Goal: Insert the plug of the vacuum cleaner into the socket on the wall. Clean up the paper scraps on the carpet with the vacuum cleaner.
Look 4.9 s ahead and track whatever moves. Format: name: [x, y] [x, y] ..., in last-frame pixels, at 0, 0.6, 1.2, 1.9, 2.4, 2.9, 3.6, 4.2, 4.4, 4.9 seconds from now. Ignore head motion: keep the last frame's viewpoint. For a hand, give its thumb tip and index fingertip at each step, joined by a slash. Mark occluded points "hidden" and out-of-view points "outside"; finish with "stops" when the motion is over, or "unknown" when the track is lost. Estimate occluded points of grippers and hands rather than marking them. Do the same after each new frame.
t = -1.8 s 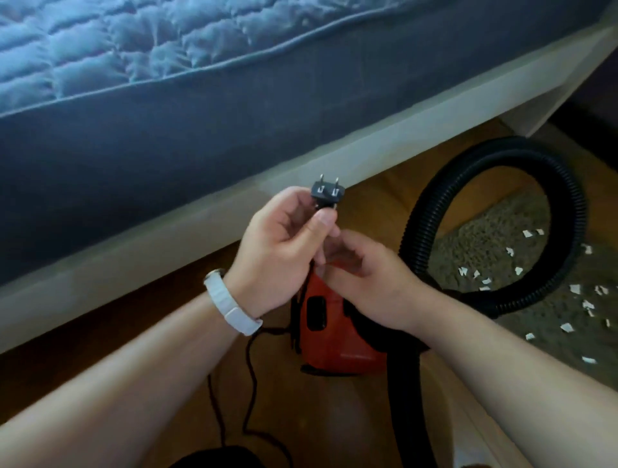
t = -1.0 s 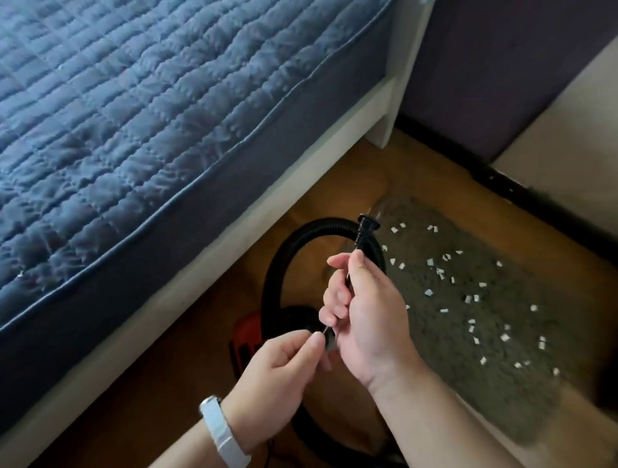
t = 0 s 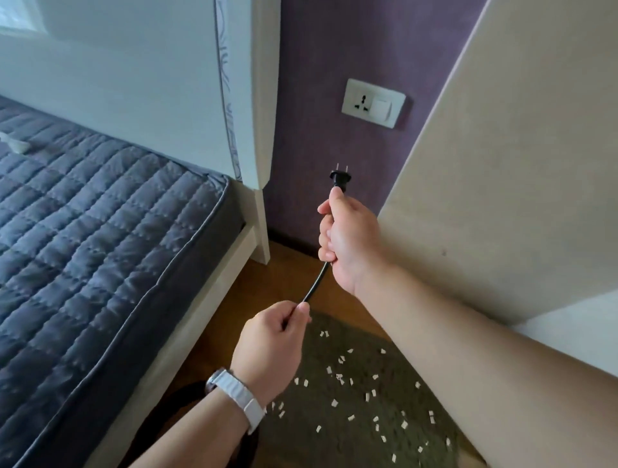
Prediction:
black power plug with cord: [340, 178] [348, 107] [347, 108] [353, 107] [350, 109] [353, 103] [356, 111] hidden hidden hidden
left hand: [306, 305]/[314, 318] [322, 182]/[316, 205] [317, 164]/[309, 183] [311, 159]/[307, 178] [313, 160]/[306, 179] [313, 152]/[309, 170] [316, 214]/[312, 189] [293, 367]/[290, 327] [292, 434]/[286, 385] outside
right hand: [335, 192]/[320, 212] [350, 121]/[340, 137] [351, 121]/[342, 135] [356, 119]/[346, 134] [355, 123]/[345, 137] [359, 112]/[350, 123] [328, 186]/[334, 178] [350, 352]/[350, 324] [360, 425]/[356, 384] outside

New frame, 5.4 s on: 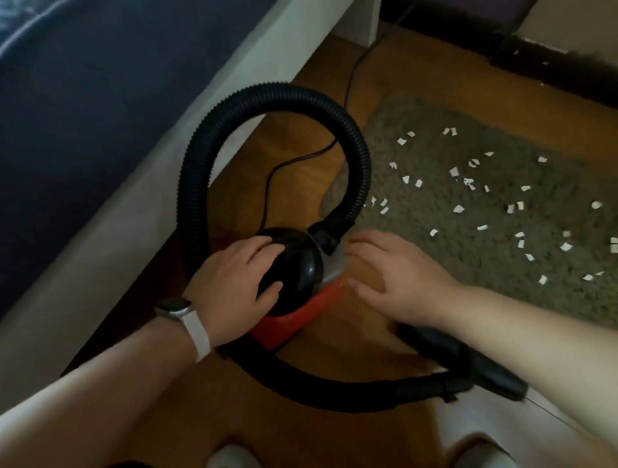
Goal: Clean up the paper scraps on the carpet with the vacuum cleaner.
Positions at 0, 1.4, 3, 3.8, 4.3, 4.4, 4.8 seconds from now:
black vacuum hose with floor nozzle: [425, 388] [425, 388] [425, 388] [425, 388] [384, 396] [376, 397] [344, 403]
left hand: [283, 283]/[283, 247] [220, 330]/[227, 280] [244, 316]/[243, 268] [235, 341]/[237, 314] unknown
right hand: [347, 286]/[344, 259] [293, 399]/[292, 371] [252, 286]/[258, 253] [257, 289]/[256, 254] [297, 286]/[282, 243] [305, 285]/[293, 242] [316, 281]/[303, 241]

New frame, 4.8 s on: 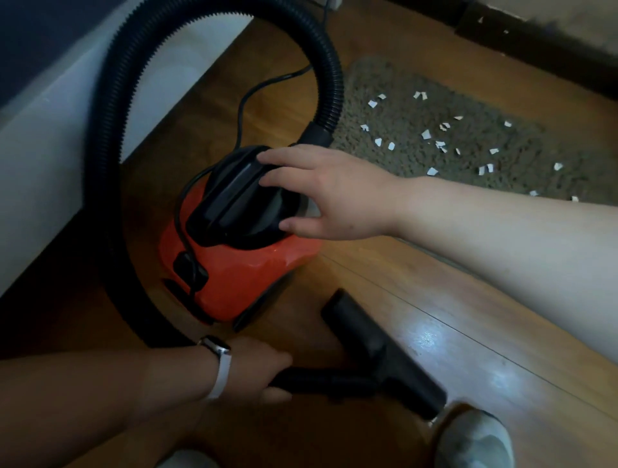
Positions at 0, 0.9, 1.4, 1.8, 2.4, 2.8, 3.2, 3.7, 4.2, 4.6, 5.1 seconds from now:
black vacuum hose with floor nozzle: [319, 382] [515, 137] outside outside outside outside [592, 65] [589, 39] outside [570, 66] [527, 92]
red and black vacuum cleaner body: [237, 232] [237, 232] [237, 232] [237, 232] [237, 232] [237, 232] [237, 232] [237, 232] [241, 245] [303, 221] [297, 233]
left hand: [307, 392]/[291, 374] [471, 188]/[448, 199] [536, 134]/[514, 142] [580, 190]/[513, 190] outside/[594, 187] [488, 207]/[461, 192] [464, 200]/[448, 187] [406, 210]/[379, 199] [339, 222]/[327, 210] [414, 206]/[404, 192] [417, 202]/[405, 195]
right hand: [282, 222]/[266, 178] [466, 147]/[461, 142] [530, 73]/[519, 97] outside [604, 101]/outside [574, 110]/[577, 101] [529, 131]/[525, 114] [533, 115]/[534, 91] [561, 127]/[562, 103] [510, 142]/[507, 124] [500, 147]/[492, 126]

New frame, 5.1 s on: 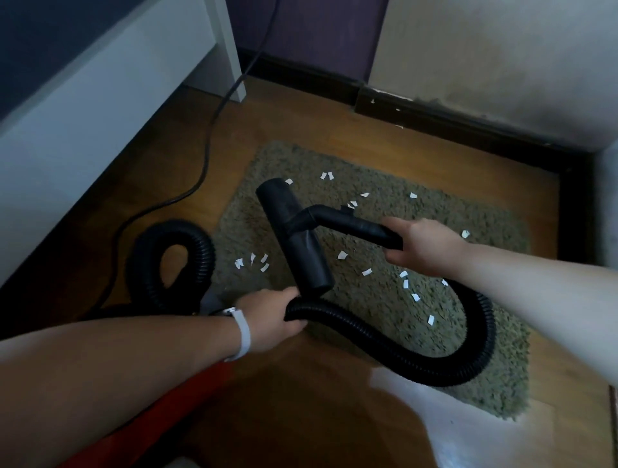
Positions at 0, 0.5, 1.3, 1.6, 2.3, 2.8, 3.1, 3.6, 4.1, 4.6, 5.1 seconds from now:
black vacuum hose with floor nozzle: [365, 230] [340, 237] [315, 240] [307, 238] [305, 243] [294, 244] [298, 246] [321, 242] [309, 248] [332, 222] [319, 212]
red and black vacuum cleaner body: [145, 410] [100, 412] [85, 395] [97, 389] stops
left hand: [307, 319]/[293, 315] [264, 318]/[255, 304] [260, 323]/[249, 308] [278, 328]/[268, 315] [269, 343]/[257, 326] [256, 342]/[246, 324] [259, 343]/[253, 324] [260, 340]/[252, 320] [262, 342]/[255, 322] [258, 312]/[257, 294] [265, 278]/[258, 262]
right hand: [385, 247]/[377, 224] [357, 254]/[356, 239] [327, 256]/[332, 241] [318, 250]/[324, 238] [319, 256]/[327, 247] [308, 258]/[315, 248] [310, 259]/[312, 244] [335, 256]/[339, 246] [323, 261]/[325, 248] [344, 237]/[350, 230] [330, 226]/[334, 219]

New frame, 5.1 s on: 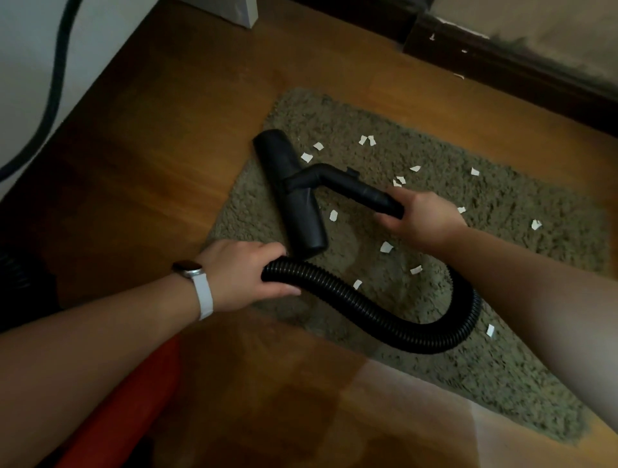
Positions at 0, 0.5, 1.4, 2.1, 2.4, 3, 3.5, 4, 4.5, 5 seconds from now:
black vacuum hose with floor nozzle: [369, 196] [388, 190] [400, 187] [399, 187] [418, 177] [385, 148] [436, 137] [413, 142] [478, 156] [471, 176]
red and black vacuum cleaner body: [106, 405] [106, 405] [118, 390] [125, 368] [140, 351] stops
left hand: [301, 287]/[286, 259] [322, 259]/[308, 232] [331, 280]/[306, 252] [348, 284]/[315, 268] [355, 276]/[320, 254] [356, 257]/[324, 229] [355, 249]/[320, 229] [354, 253]/[320, 231] [376, 248]/[343, 227] [381, 257]/[348, 236]
right hand: [378, 212]/[382, 202] [396, 210]/[400, 193] [409, 204]/[411, 191] [406, 203]/[407, 188] [422, 193]/[422, 179] [389, 166]/[390, 154] [431, 161]/[434, 151] [412, 163]/[413, 153] [469, 178]/[470, 175] [465, 198]/[462, 188]

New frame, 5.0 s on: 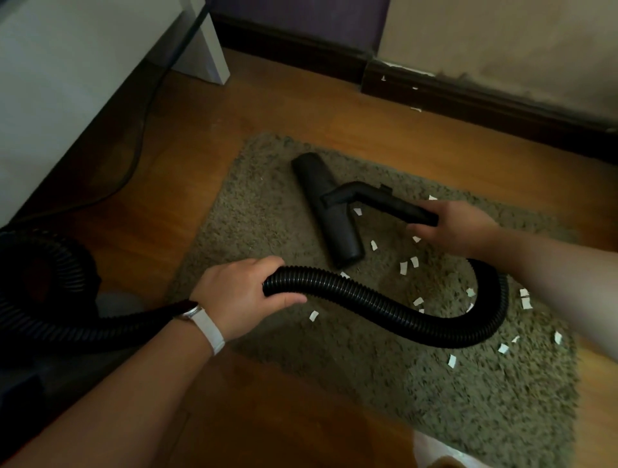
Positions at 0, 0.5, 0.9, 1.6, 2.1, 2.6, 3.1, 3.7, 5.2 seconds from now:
black vacuum hose with floor nozzle: [403, 209] [464, 222] [415, 235] [429, 241] [461, 249] [445, 243] [377, 260] [370, 291] [452, 262]
red and black vacuum cleaner body: [39, 391] [39, 391] [39, 391] outside [25, 417] stops
left hand: [305, 293]/[286, 272] [332, 287]/[312, 266] [333, 300]/[313, 277] [321, 334]/[300, 304] [330, 347]/[310, 310] [329, 351]/[307, 316] [322, 365]/[306, 325] [313, 400]/[301, 353] [324, 366]/[304, 332]
right hand: [411, 228]/[411, 218] [466, 241]/[467, 240] [425, 253]/[425, 240] [437, 252]/[438, 249] [463, 262]/[465, 256] [451, 257]/[454, 250] [393, 272]/[393, 252] [387, 300]/[386, 285] [463, 276]/[453, 257]

